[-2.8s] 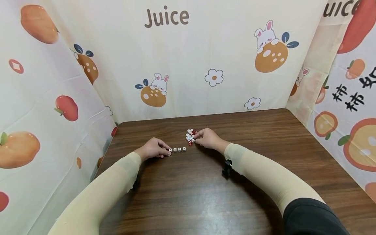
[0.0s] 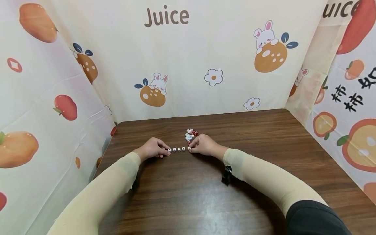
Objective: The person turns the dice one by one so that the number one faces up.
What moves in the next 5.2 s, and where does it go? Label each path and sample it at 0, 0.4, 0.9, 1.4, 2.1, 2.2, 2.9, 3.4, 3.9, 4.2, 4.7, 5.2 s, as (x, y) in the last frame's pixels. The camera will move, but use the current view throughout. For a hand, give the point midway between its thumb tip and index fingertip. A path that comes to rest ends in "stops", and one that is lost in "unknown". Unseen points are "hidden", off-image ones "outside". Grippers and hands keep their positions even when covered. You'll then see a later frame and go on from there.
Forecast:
small white die: (192, 136) (192, 136) (192, 136) (192, 136) (192, 136) (192, 136) (193, 137) (193, 137) (193, 137) (194, 138) (194, 139) (194, 145)
right hand: (189, 152) (189, 152) (191, 149) (194, 139) (194, 138) (194, 138) (194, 139) (193, 138) (193, 141) (193, 141) (194, 143) (194, 148)

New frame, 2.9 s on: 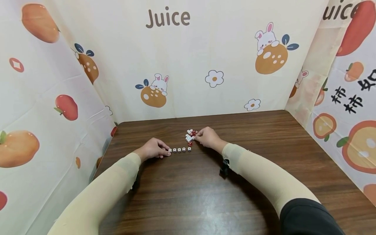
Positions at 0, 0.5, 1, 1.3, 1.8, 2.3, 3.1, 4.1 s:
small white die: (193, 138) (193, 137) (194, 138) (194, 138) (195, 139) (194, 145) stops
right hand: (195, 140) (194, 139) (194, 141) (194, 141) (195, 143) (194, 148) stops

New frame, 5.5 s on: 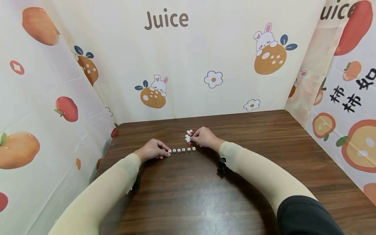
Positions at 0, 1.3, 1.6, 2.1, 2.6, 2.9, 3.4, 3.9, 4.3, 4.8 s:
small white die: (190, 138) (190, 139) (192, 139) (193, 139) (196, 139) (197, 141) (199, 145) stops
right hand: (192, 141) (190, 142) (192, 142) (193, 143) (196, 143) (197, 144) (198, 148) (199, 151) stops

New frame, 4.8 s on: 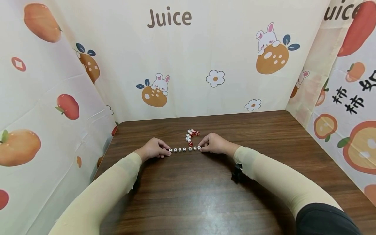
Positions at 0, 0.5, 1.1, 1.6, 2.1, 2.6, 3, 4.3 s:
small white die: (189, 140) (189, 140) (189, 140) (190, 139) (190, 139) (191, 139) (192, 139) (198, 139)
right hand: (199, 151) (198, 145) (192, 141) (193, 141) (191, 140) (193, 141) (192, 142) (198, 142)

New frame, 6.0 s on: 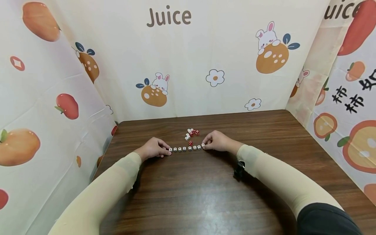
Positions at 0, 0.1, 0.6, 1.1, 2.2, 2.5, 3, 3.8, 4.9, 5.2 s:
right hand: (203, 148) (204, 149) (204, 149) (204, 149) (199, 140) (193, 139) (188, 137) (193, 140) (199, 139) (200, 139)

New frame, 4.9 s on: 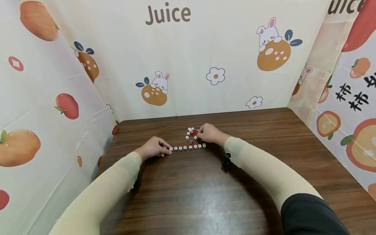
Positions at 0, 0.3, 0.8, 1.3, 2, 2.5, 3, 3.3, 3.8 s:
small white die: (196, 138) (196, 138) (195, 138) (195, 138) (201, 137) (207, 140) (208, 143) stops
right hand: (199, 138) (201, 138) (197, 137) (196, 141) (202, 140) (208, 143) (210, 147) stops

